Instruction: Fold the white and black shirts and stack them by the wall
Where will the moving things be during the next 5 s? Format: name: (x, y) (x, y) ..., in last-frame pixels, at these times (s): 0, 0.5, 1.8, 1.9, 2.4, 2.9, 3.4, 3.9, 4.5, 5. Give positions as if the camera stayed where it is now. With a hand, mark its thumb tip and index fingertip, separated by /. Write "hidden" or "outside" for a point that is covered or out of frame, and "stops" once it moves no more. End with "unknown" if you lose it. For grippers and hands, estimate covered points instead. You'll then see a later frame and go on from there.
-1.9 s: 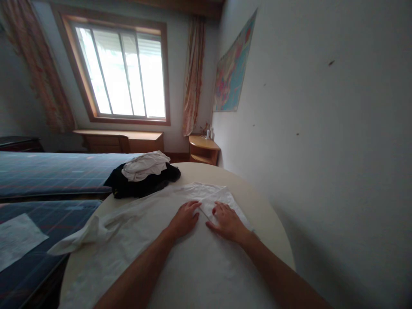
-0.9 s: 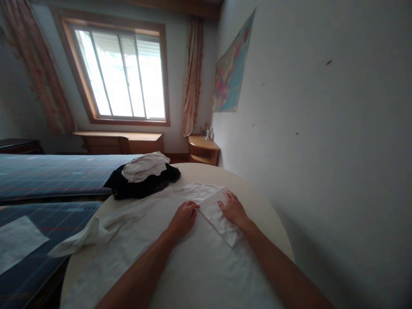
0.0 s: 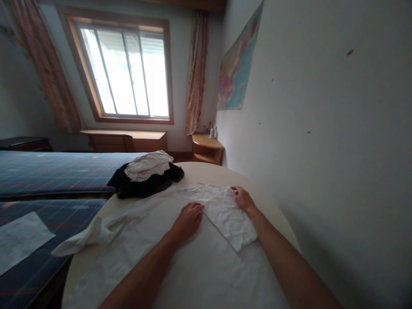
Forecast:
white T-shirt: (188, 253) (188, 254) (187, 257) (187, 257) (185, 258) (181, 259) (180, 259) (178, 258) (191, 255) (205, 244)
left hand: (200, 214)/(206, 207) (202, 216)/(207, 209) (206, 222)/(211, 210) (206, 222)/(211, 210) (203, 218)/(209, 206) (203, 214)/(209, 204) (194, 200)/(199, 199) (196, 210)/(196, 201) (211, 209)/(212, 200) (224, 196)/(225, 190)
right hand: (232, 193)/(230, 190) (237, 198)/(239, 200) (239, 211)/(245, 215) (240, 212)/(244, 214) (229, 212)/(226, 200) (226, 243)/(224, 233) (205, 250)/(201, 233) (204, 223)/(199, 214) (214, 219)/(216, 206) (232, 209)/(232, 199)

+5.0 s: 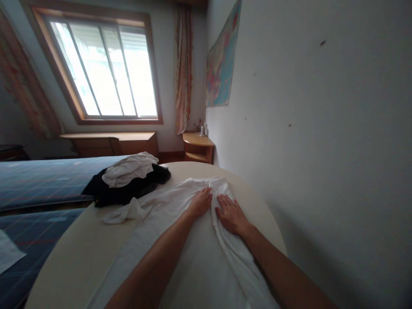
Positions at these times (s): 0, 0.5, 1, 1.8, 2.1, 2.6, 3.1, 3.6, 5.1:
white T-shirt: (190, 247) (188, 244) (188, 243) (187, 239) (187, 234) (190, 236) (192, 243) (191, 231) (194, 247)
left hand: (209, 195)/(211, 189) (166, 188)/(167, 187) (172, 188)/(173, 184) (181, 207)/(182, 198) (182, 207)/(182, 197) (181, 205)/(181, 195) (185, 217)/(182, 203) (184, 201)/(180, 191) (207, 206)/(209, 207)
right hand: (217, 208)/(218, 197) (217, 209)/(217, 197) (217, 209)/(216, 198) (195, 193)/(201, 182) (191, 187)/(197, 180) (201, 190)/(207, 183) (209, 212)/(213, 200) (204, 195)/(207, 186) (232, 238)/(228, 232)

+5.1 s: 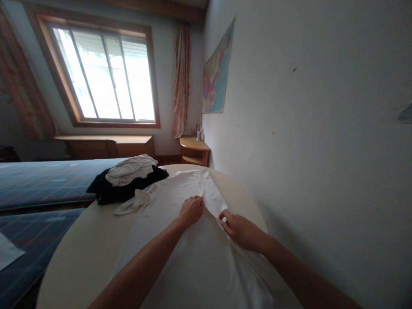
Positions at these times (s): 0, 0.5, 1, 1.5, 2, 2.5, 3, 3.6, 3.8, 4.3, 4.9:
white T-shirt: (191, 236) (190, 235) (188, 232) (188, 231) (190, 232) (188, 230) (188, 232) (197, 238) (197, 235) (198, 229) (204, 229)
left hand: (203, 202)/(205, 204) (204, 208)/(204, 201) (236, 239)/(247, 233) (243, 248)/(249, 246) (210, 234)/(215, 221) (208, 242)/(220, 232) (212, 237)/(210, 215) (193, 229)/(191, 213) (182, 224)/(180, 209) (189, 219)/(184, 205) (198, 233)/(203, 215)
right hand: (223, 226)/(220, 223) (216, 241)/(213, 238) (227, 204)/(228, 212) (227, 203)/(228, 207) (212, 200)/(209, 196) (205, 196)/(205, 194) (205, 200)/(206, 193) (217, 210)/(218, 203) (214, 200)/(217, 199) (210, 194)/(213, 188) (215, 193)/(219, 187)

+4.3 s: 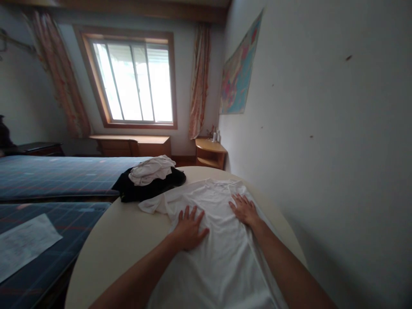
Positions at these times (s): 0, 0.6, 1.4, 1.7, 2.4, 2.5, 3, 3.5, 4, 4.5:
white T-shirt: (218, 241) (225, 242) (226, 249) (224, 245) (221, 245) (221, 246) (221, 246) (221, 247) (218, 242) (218, 241)
left hand: (208, 229)/(203, 212) (220, 248)/(224, 227) (219, 253)/(212, 225) (175, 212)/(172, 198) (150, 212)/(145, 205) (148, 211)/(145, 202) (150, 206)/(148, 194) (145, 215)/(148, 210) (151, 213)/(149, 210) (164, 208)/(169, 194)
right hand: (231, 202)/(233, 195) (236, 202)/(240, 195) (232, 209)/(241, 200) (225, 203)/(241, 199) (213, 206)/(215, 200) (213, 207)/(215, 200) (212, 208)/(212, 200) (193, 219)/(198, 206) (184, 201)/(190, 191) (197, 195)/(200, 190)

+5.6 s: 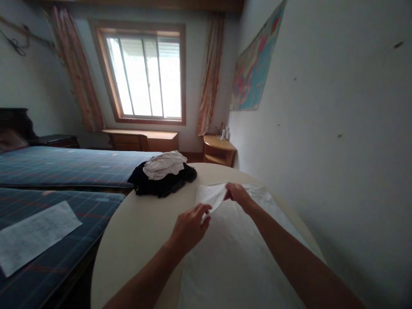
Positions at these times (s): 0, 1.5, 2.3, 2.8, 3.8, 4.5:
left hand: (206, 218)/(210, 211) (194, 225)/(192, 223) (196, 228)/(204, 215) (218, 246)/(221, 248) (199, 224)/(195, 225) (200, 227)/(203, 220)
right hand: (226, 186)/(224, 192) (206, 189)/(210, 188) (207, 190)/(210, 190) (228, 202)/(230, 202) (220, 215)/(217, 202) (201, 194)/(207, 194)

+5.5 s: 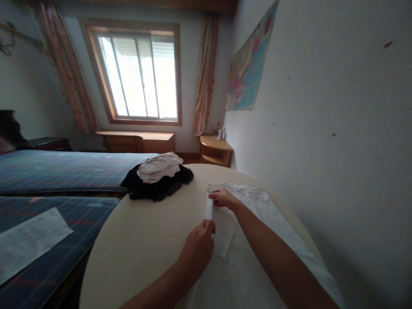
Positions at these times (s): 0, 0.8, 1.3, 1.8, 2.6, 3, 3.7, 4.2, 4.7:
white T-shirt: (241, 245) (259, 250) (258, 250) (251, 250) (221, 229) stops
left hand: (207, 240)/(214, 234) (263, 246)/(269, 243) (256, 257)/(250, 232) (240, 248)/(237, 226) (216, 209)/(216, 207) (214, 227)/(215, 223) (215, 233)/(217, 217) (216, 233)/(217, 216) unknown
right hand: (208, 196)/(210, 195) (236, 192)/(232, 185) (244, 205)/(240, 198) (241, 225)/(236, 209) (217, 197)/(216, 189) (217, 193)/(218, 189) (228, 194)/(229, 194) (227, 190)/(227, 192) (229, 198)/(230, 198)

